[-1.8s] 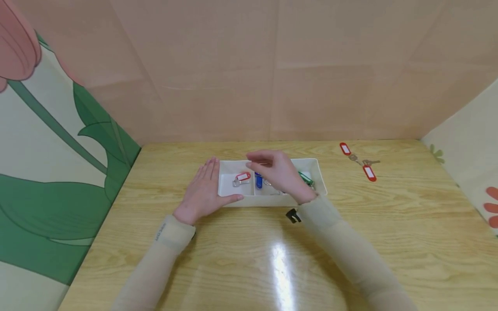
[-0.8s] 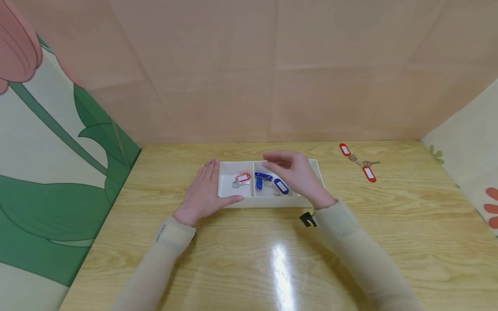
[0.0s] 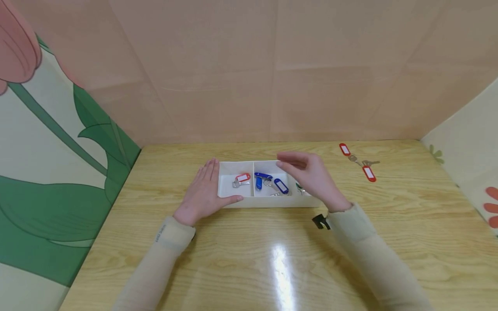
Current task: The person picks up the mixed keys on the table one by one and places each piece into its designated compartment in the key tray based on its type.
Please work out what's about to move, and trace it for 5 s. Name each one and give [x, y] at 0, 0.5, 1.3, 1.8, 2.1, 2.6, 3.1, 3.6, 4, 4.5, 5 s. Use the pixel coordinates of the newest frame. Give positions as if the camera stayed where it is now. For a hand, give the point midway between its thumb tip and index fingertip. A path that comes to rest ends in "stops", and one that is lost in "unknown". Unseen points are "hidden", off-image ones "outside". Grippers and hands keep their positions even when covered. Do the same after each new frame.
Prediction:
right hand: [287, 160] [297, 158] [311, 160] [318, 161] [323, 161] [331, 160] [338, 158] [349, 156] [357, 158] [367, 159] [374, 164]

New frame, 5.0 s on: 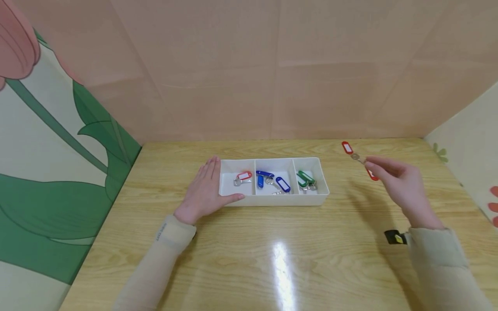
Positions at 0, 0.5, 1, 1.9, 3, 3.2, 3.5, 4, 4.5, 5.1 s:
right hand: [377, 163] [383, 166] [385, 165] [384, 164] [381, 169] [383, 172] [383, 175] [383, 177] [380, 177] [378, 175]

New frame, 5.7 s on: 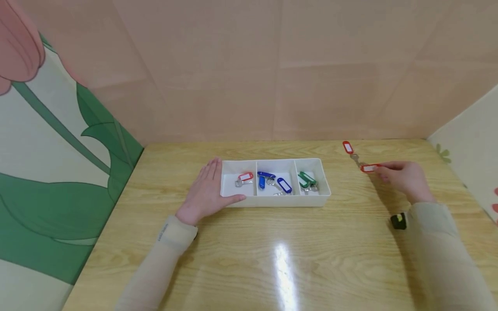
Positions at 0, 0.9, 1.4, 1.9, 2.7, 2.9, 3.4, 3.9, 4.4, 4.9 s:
key with red tag: [368, 168] [372, 164] [371, 162] [370, 160] [365, 159] [364, 159] [363, 157] [362, 155] stops
right hand: [385, 168] [388, 157] [388, 154] [386, 153] [382, 151] [381, 150] [380, 149] [380, 147] [379, 145] [376, 143]

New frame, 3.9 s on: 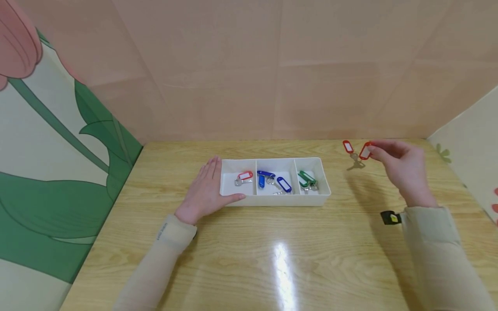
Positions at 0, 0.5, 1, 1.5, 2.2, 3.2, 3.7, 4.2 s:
key with red tag: [363, 155] [362, 153] [361, 152] [356, 152] [341, 155] [320, 161] [310, 163] [302, 165]
right hand: [381, 146] [380, 144] [377, 142] [372, 142] [357, 146] [334, 153] [324, 155] [316, 155]

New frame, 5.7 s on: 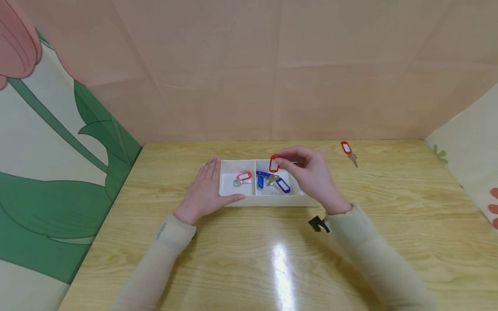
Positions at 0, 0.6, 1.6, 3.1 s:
key with red tag: hidden [264, 171] [254, 164] [244, 183]

